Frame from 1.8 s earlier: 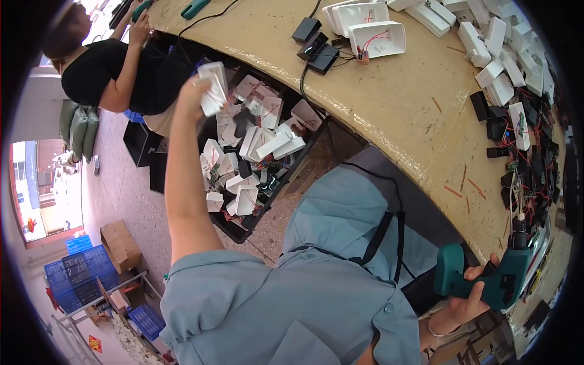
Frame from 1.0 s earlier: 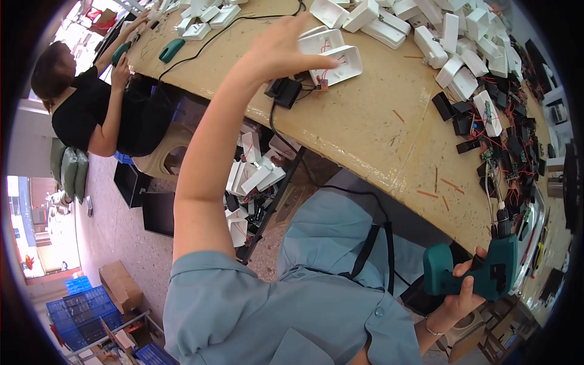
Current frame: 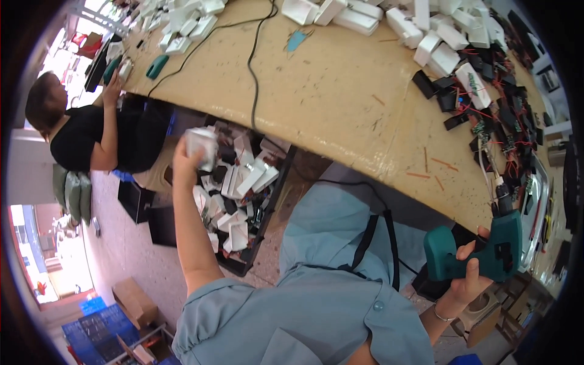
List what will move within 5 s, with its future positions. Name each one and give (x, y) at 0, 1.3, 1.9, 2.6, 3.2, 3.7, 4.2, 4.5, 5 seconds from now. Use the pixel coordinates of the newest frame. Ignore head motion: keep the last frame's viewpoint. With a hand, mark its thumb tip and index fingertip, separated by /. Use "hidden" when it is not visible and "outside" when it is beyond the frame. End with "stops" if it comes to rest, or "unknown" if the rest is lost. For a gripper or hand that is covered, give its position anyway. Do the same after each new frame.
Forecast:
teal soldering gun: (500, 251) (513, 225) (513, 255) (517, 269) (521, 262) (521, 262) (518, 264) stops
tangled bunch of black battery holders with red wires: (506, 114) (506, 114) (506, 114) (506, 114) (490, 92) (500, 119) (484, 107) (483, 109) (494, 112)
left hand: (206, 150)/(196, 135) outside (380, 1)/outside (472, 129)/(476, 109) (503, 65)/(490, 49) (515, 107)/(503, 97) (476, 51)/(478, 48) (471, 41)/(465, 39) (496, 81)/(484, 70)
right hand: (475, 258)/(499, 229) (491, 244)/(499, 213) (493, 273)/(505, 237) (501, 283)/(509, 253) (513, 276)/(510, 250) (511, 278)/(511, 250) (507, 280)/(508, 253) stops

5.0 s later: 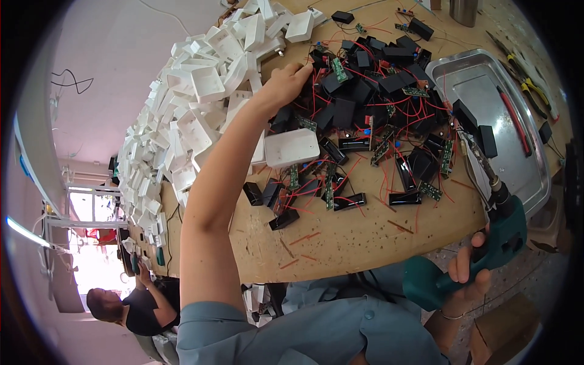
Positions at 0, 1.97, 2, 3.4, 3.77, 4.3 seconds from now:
teal soldering gun: (505, 233) (441, 289) (440, 289) (305, 245) (315, 233) (298, 236)
black battery holder with wired circuit board: hidden (238, 216) (238, 216) hidden (229, 281) hidden
tangled bunch of black battery holders with red wires: (354, 89) (366, 118) stops
left hand: (313, 72)/(305, 72) (235, 224)/(229, 211) (237, 218)/(233, 205) (251, 261)/(247, 259) (270, 266)/(263, 252) (271, 267)/(274, 255)
right hand: (488, 275)/(478, 233) (418, 329)/(428, 264) (417, 329)/(427, 264) (303, 280)/(294, 230) (316, 266)/(308, 221) (302, 273)/(291, 222)

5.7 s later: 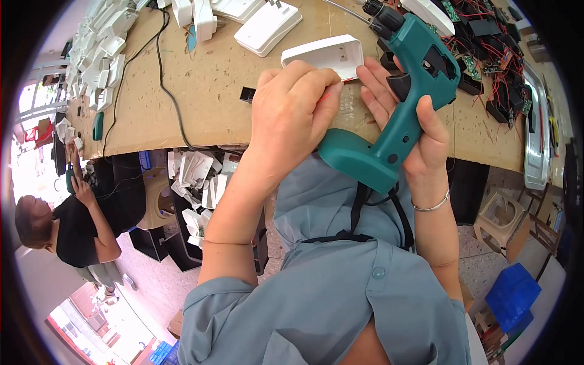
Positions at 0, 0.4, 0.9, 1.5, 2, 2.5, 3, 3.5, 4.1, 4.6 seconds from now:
teal soldering gun: (429, 66) (500, 159) (455, 189) (463, 193) (472, 193) (467, 192) (454, 175) (443, 153) (441, 148) (442, 146)
left hand: (333, 88)/(333, 83) (332, 80)/(328, 75) (332, 62)/(327, 56) (340, 84)/(341, 75) (347, 104)/(346, 99) (340, 65)/(332, 57) (333, 55)/(329, 54) stops
right hand: (434, 94)/(393, 55) (467, 200)/(473, 131) (412, 221)/(436, 175) (416, 224)/(441, 177) (427, 223)/(452, 175) (424, 223)/(448, 175) (414, 207)/(437, 161) (404, 192)/(425, 145) (404, 186)/(422, 148) (404, 189)/(420, 152)

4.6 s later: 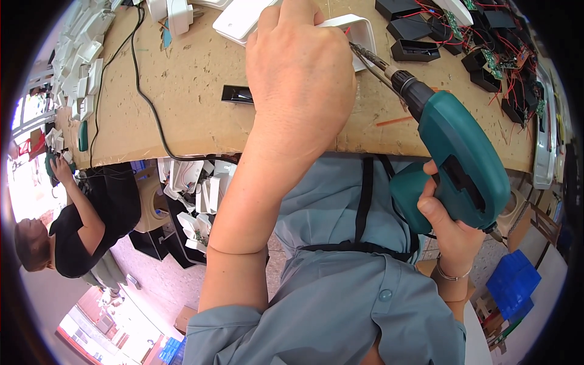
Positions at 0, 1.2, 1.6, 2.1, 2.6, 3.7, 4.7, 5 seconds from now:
teal soldering gun: (463, 157) (460, 157) (461, 158) (464, 160) (470, 169) (504, 195) (498, 178) (488, 169)
left hand: (335, 44)/(327, 44) (336, 46)/(328, 47) (336, 46)/(328, 48) (336, 45)/(328, 48) (336, 45)/(328, 46) (355, 94)/(362, 84) (338, 59)/(335, 58) (333, 55)/(331, 50)
right hand: (419, 203)/(438, 162) (419, 205)/(437, 164) (418, 199)/(435, 177) (421, 203)/(436, 186) (423, 210)/(440, 189) (462, 229)/(494, 171) (457, 219)/(482, 156) (447, 211)/(469, 152)

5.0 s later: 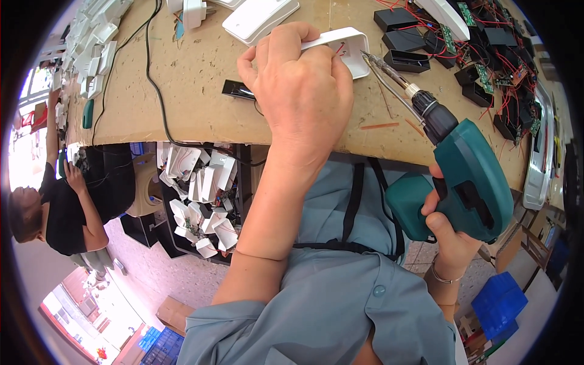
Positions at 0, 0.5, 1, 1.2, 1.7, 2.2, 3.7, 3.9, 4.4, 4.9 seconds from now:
teal soldering gun: (472, 178) (465, 162) (458, 152) (455, 152) (463, 158) (460, 155) (459, 172) (473, 201) (452, 230) (451, 214)
white plastic housing: (330, 52) (331, 52) (332, 52) (333, 53) (332, 53) (335, 52) (333, 52) (345, 66) (366, 88) (367, 87)
black battery holder with wired circuit board: (239, 89) (240, 90) (241, 90) (241, 90) (240, 90) (242, 89) (240, 91) (242, 91) (259, 94) (259, 94)
left hand: (329, 60)/(327, 56) (328, 57)/(327, 50) (328, 58)/(329, 51) (336, 62)/(330, 60) (333, 62)/(328, 63) (330, 58)/(331, 51) (328, 56)/(327, 50) (340, 71)/(338, 68) (359, 94)/(356, 89) (354, 85)/(357, 82)
right hand: (427, 215)/(454, 160) (419, 203)/(440, 153) (416, 192)/(436, 148) (416, 192)/(434, 151) (418, 199)/(437, 159) (414, 197)/(434, 158) (413, 208)/(427, 187) (423, 235)/(449, 183) (405, 249)/(428, 217) (405, 229)/(424, 206)

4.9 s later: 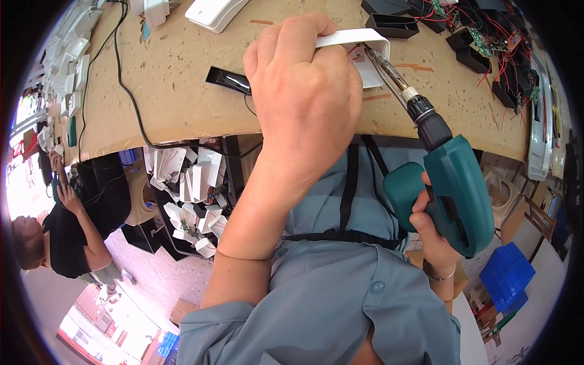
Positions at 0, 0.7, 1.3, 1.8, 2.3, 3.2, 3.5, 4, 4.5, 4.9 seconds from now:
teal soldering gun: (457, 192) (453, 190) (458, 193) (457, 189) (466, 209) (482, 208) (486, 198) (489, 198) (500, 205) (506, 206)
white plastic housing: (349, 57) (350, 56) (351, 55) (350, 55) (346, 53) (310, 30) (49, 111) (135, 63) stops
black battery holder with wired circuit board: (228, 79) (229, 79) (229, 79) (229, 80) (227, 82) (200, 78) (123, 148) (112, 133) (102, 119) (102, 119)
white plastic housing: (156, 12) (156, 12) (156, 12) (156, 12) (156, 12) (156, 12) (156, 12) (156, 12) outside (390, 86)
left hand: (334, 56)/(337, 52) (338, 57)/(338, 52) (339, 62)/(337, 57) (337, 56)/(337, 51) (335, 51)/(334, 46) (299, 47)/(297, 30) (58, 115)/(55, 101) (130, 19)/(130, 9) outside (396, 85)/(392, 51)
right hand: (408, 212)/(427, 184) (404, 215)/(437, 172) (407, 215)/(432, 182) (407, 214)/(429, 184) (411, 233)/(436, 192) (437, 229)/(468, 184) (443, 221)/(473, 176) (444, 217)/(475, 174) (459, 220)/(489, 181) (466, 220)/(497, 183)

